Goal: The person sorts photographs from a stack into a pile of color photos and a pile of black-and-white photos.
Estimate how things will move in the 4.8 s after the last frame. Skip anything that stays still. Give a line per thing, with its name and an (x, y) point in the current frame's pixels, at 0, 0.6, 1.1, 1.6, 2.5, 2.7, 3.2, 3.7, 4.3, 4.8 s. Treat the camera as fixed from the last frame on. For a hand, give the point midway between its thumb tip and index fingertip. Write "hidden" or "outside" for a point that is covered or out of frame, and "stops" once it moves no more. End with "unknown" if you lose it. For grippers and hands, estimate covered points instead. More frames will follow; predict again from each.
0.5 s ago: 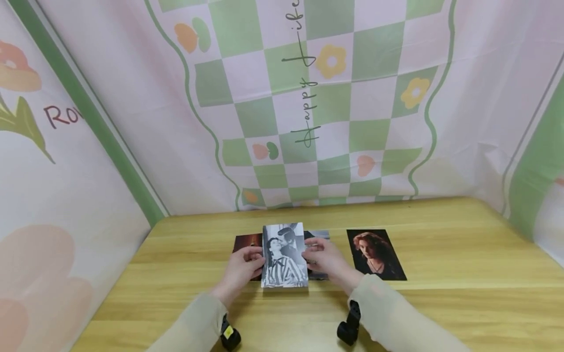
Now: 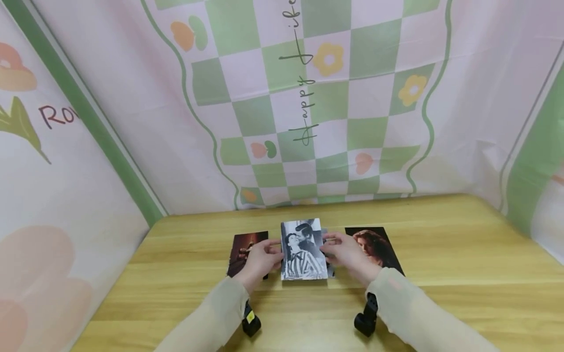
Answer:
left hand: (294, 246) (304, 247) (308, 251) (307, 250) (306, 249) (305, 247) (296, 250) (274, 254) (250, 253) (240, 256)
right hand: (332, 243) (339, 245) (342, 245) (341, 246) (342, 239) (340, 237) (331, 240) (316, 244) (298, 245) (288, 249)

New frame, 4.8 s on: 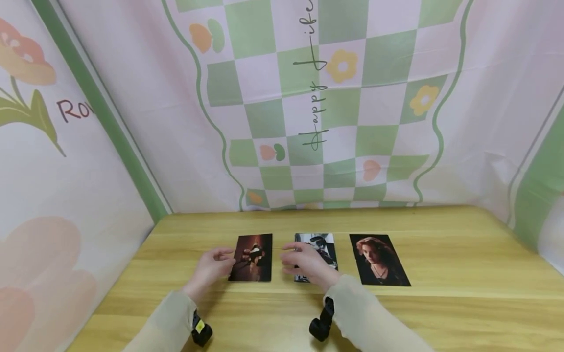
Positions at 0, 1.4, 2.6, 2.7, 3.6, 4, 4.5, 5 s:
dark red color photo of a seated figure: (252, 257) (252, 257) (251, 257) (251, 257) (250, 256) (251, 257) (257, 259) (275, 262)
left hand: (245, 257) (244, 257) (243, 253) (243, 253) (241, 253) (242, 258) (249, 259) (265, 261)
right hand: (293, 252) (284, 253) (283, 253) (283, 253) (283, 251) (283, 253) (288, 253) (306, 254)

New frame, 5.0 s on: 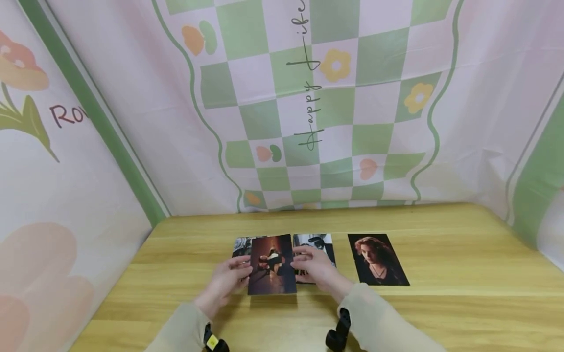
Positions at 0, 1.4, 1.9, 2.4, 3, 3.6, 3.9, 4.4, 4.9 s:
dark red color photo of a seated figure: (272, 264) (358, 253) (374, 254) (378, 257) stops
left hand: (263, 263) (347, 250) (363, 249) (362, 251) (363, 252) (365, 252) (364, 249) (355, 249) (335, 254)
right hand: (304, 255) (389, 246) (403, 248) (408, 249) (411, 251) (411, 250) (413, 246) (392, 244) (372, 251)

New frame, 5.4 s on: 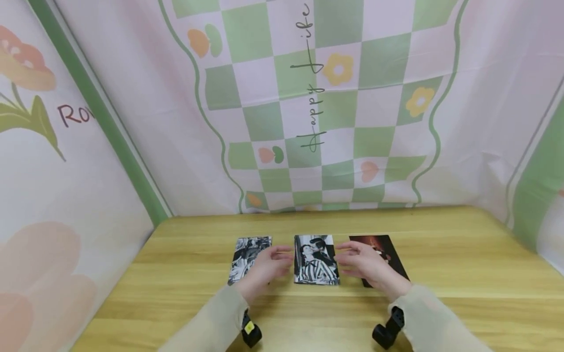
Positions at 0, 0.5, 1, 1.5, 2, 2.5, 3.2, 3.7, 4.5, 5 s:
black-and-white photo of a busy scene: (251, 260) (251, 260) (251, 260) (251, 260) (251, 260) (251, 260) (250, 259) (249, 258) (252, 256) (262, 257)
left hand: (303, 255) (264, 252) (243, 254) (237, 257) (238, 257) (240, 257) (242, 257) (240, 257) (246, 259) (254, 259)
right hand: (347, 252) (319, 248) (302, 247) (290, 253) (284, 255) (283, 255) (282, 253) (279, 255) (284, 250) (292, 253)

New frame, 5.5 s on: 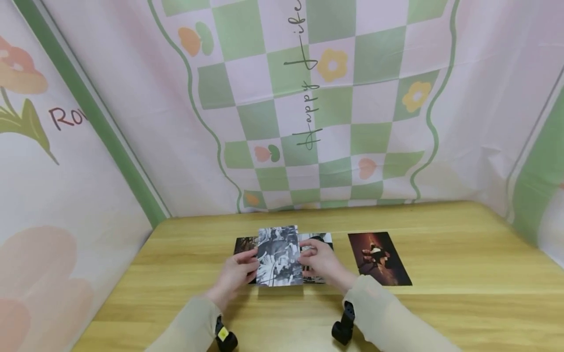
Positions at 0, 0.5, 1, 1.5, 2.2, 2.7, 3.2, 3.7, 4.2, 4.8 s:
black-and-white photo of a busy scene: (279, 256) (299, 256) (312, 256) stops
left hand: (270, 257) (290, 256) (303, 256) (308, 256) (308, 257) (307, 257) (307, 257) (305, 256) (298, 254) (267, 254)
right hand: (310, 251) (330, 252) (343, 253) (347, 253) (346, 253) (345, 253) (345, 252) (341, 247) (333, 244) (311, 248)

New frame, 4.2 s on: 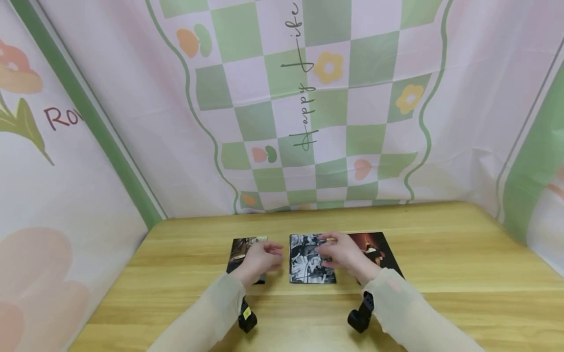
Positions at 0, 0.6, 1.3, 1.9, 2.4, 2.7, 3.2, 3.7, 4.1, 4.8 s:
left hand: (295, 253) (264, 255) (238, 261) (238, 263) (238, 265) (238, 266) (238, 266) (237, 264) (235, 263) (240, 264)
right hand: (329, 244) (307, 247) (288, 253) (279, 255) (277, 258) (276, 259) (276, 260) (276, 257) (277, 254) (281, 249)

